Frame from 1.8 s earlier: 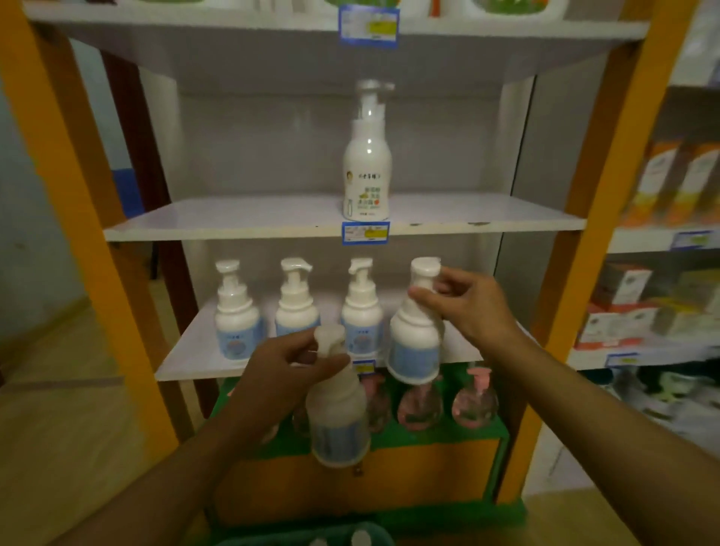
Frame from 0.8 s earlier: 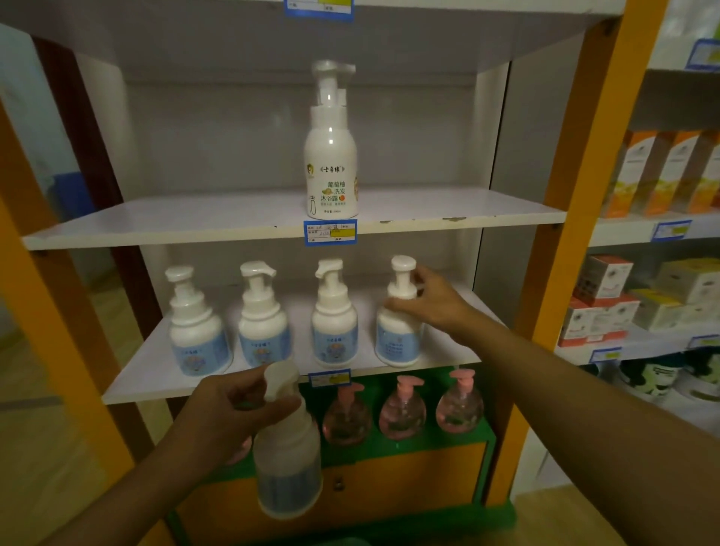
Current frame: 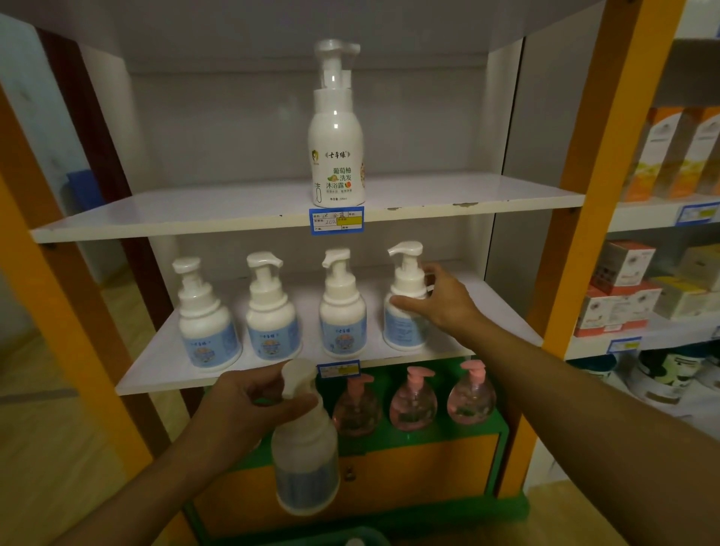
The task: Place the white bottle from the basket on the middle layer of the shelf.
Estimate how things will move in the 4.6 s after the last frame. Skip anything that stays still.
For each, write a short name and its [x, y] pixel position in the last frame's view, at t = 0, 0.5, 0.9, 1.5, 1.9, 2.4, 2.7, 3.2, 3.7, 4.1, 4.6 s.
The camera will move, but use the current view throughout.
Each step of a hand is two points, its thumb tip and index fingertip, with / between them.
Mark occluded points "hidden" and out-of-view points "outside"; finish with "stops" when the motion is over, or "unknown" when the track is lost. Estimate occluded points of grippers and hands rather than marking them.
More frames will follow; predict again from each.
white pump bottle with blue label: [304, 447] [304, 451] [307, 453] [313, 425] [397, 369] [482, 294] [476, 296] stops
left hand: [314, 401]/[321, 379] [309, 407]/[313, 377] [313, 407]/[315, 379] [318, 378]/[317, 357] [416, 320]/[410, 294] [357, 359]/[370, 344] [354, 380]/[367, 366] [354, 388]/[375, 375] [367, 401]/[365, 386] [361, 404]/[364, 385] [360, 404]/[368, 388]
right hand: [392, 299]/[415, 269] [396, 312]/[409, 276] [394, 309]/[411, 276] [424, 297]/[435, 271] [384, 358]/[389, 320] [476, 279]/[487, 255] [467, 280]/[474, 257] [457, 288]/[481, 260] [466, 292]/[478, 269] [464, 288]/[478, 269] [466, 290]/[481, 261]

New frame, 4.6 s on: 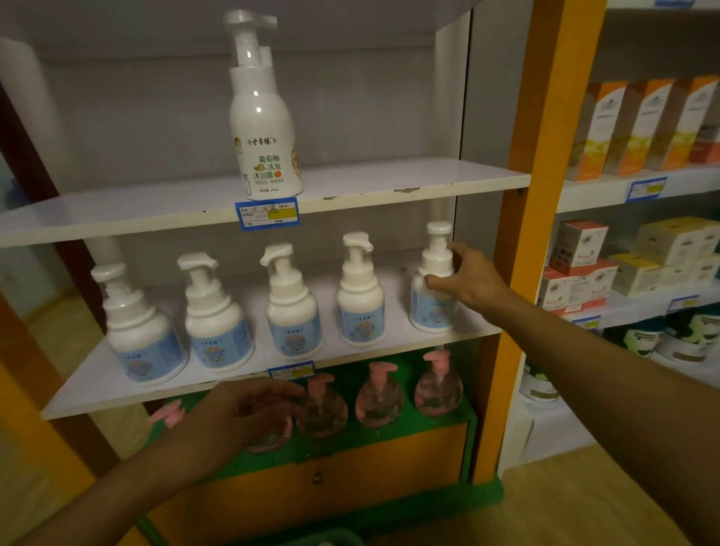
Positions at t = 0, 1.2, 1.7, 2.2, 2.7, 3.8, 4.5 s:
white pump bottle with fruit print: outside outside outside outside [299, 523] [358, 91] [436, 98]
white pump bottle with fruit print: hidden outside outside outside [266, 541] [175, 214] [177, 186]
left hand: [288, 415]/[309, 394] [299, 378]/[308, 365] outside/[269, 544] outside [274, 534]/[274, 491] [199, 106]/[207, 84] [210, 111]/[213, 87]
right hand: [420, 280]/[435, 250] [406, 302]/[410, 279] [322, 543]/[320, 510] outside/[323, 542] [317, 516]/[316, 483] outside [416, 25]/[438, 31]

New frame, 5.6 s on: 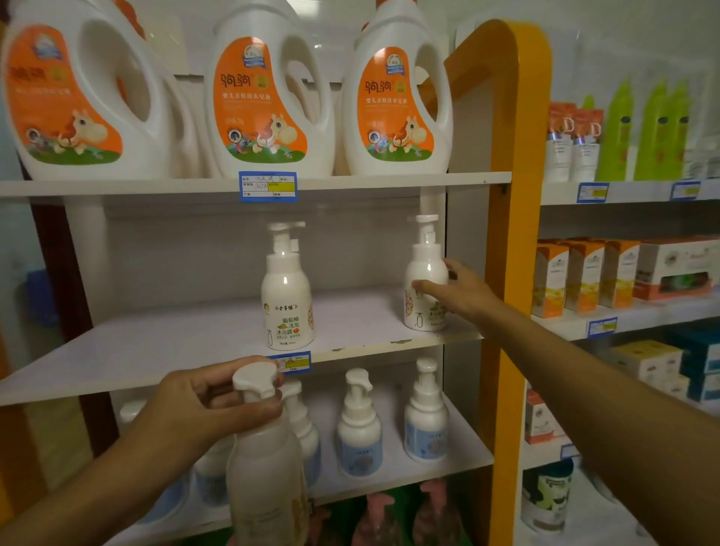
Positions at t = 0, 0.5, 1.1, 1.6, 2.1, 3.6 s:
white pump bottle with fruit print: [266, 467] [264, 473] [305, 399] [363, 289] [348, 287] [352, 287]
left hand: [270, 448]/[288, 374] [277, 430]/[282, 368] [311, 321]/[302, 268] [270, 345]/[289, 332] [208, 417]/[232, 408] [192, 425]/[216, 419]
right hand: [414, 282]/[432, 261] [413, 283]/[441, 254] [283, 397]/[294, 334] [340, 277]/[361, 258] [321, 276]/[349, 264] [325, 285]/[365, 271]

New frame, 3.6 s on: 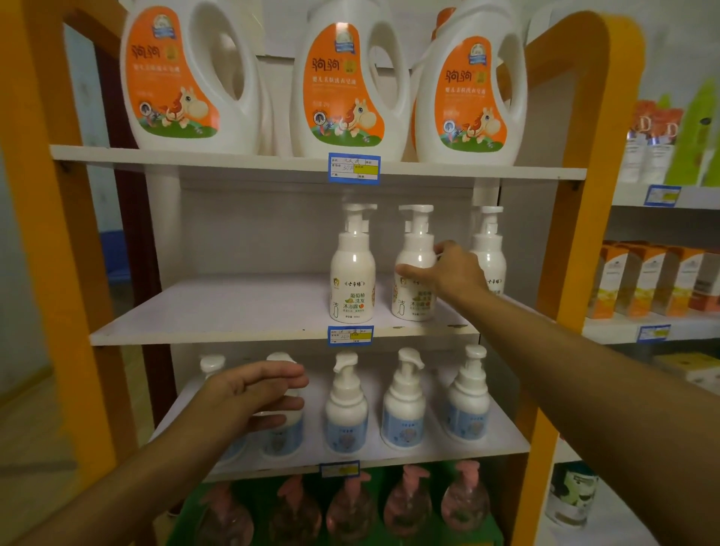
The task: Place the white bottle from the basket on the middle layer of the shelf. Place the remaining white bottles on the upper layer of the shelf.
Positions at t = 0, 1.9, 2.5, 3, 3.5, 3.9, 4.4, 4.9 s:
white pump bottle with fruit print: hidden outside outside [216, 329] [247, 274] [266, 271] stops
white pump bottle with fruit print: hidden hidden outside [128, 410] [101, 422] [107, 423] [125, 423] [117, 427]
right hand: [392, 266]/[425, 256] outside [235, 519]/[235, 494] [217, 255]/[235, 257] [241, 212]/[257, 214] [247, 247]/[285, 229] [242, 251]/[281, 234] [249, 250]/[287, 229]

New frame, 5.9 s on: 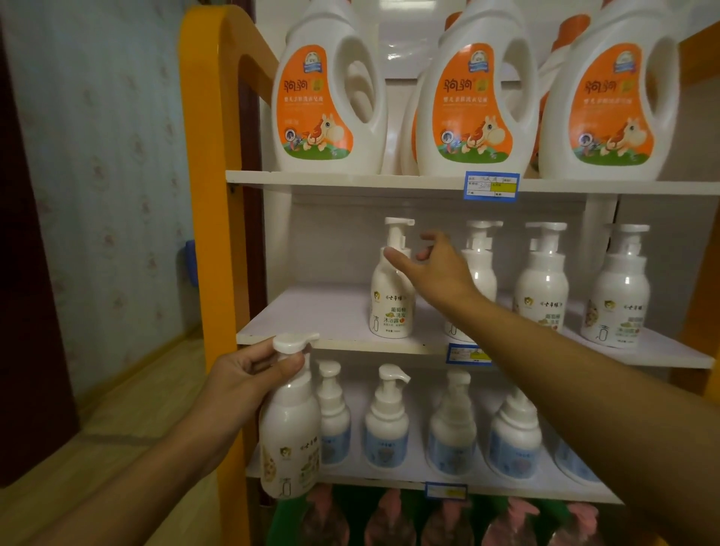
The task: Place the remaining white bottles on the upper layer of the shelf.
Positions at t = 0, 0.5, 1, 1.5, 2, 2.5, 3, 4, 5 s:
white pump bottle with fruit print: [289, 427] [326, 345] [334, 284] [322, 283] [321, 282] stops
left hand: [300, 361]/[310, 338] [338, 268]/[343, 256] [275, 303]/[285, 277] [243, 365]/[260, 353] [231, 379]/[251, 369] [249, 375]/[266, 362] [297, 306]/[297, 281] [299, 308]/[310, 293] [302, 441]/[307, 417]
right hand: [387, 247]/[419, 234] [324, 344]/[320, 304] [319, 279]/[339, 249] [299, 270]/[326, 260] [295, 274]/[324, 264] [312, 265]/[345, 236] [336, 298]/[338, 279] [336, 319]/[342, 285] [338, 459]/[339, 420]

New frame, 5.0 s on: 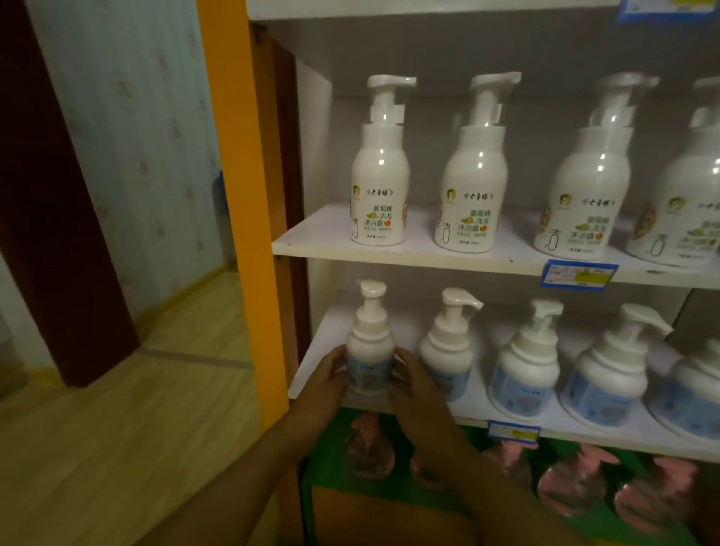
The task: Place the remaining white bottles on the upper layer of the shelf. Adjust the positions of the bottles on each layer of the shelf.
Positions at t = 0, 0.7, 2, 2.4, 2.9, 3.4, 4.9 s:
white pump bottle with fruit print: [474, 178] [474, 178] [474, 178] [474, 178] [474, 178] [457, 194] [466, 173]
left hand: [348, 368]/[353, 343] [345, 369]/[343, 342] [352, 470]/[351, 431] [352, 470]/[358, 443] [423, 304]/[454, 281] [444, 248]/[439, 194] [420, 407]/[425, 349]
right hand: [389, 388]/[389, 348] [384, 397]/[385, 346] [361, 480]/[366, 439] [380, 467]/[374, 441] [477, 302]/[463, 284] [503, 237]/[502, 191] [460, 387]/[464, 343]

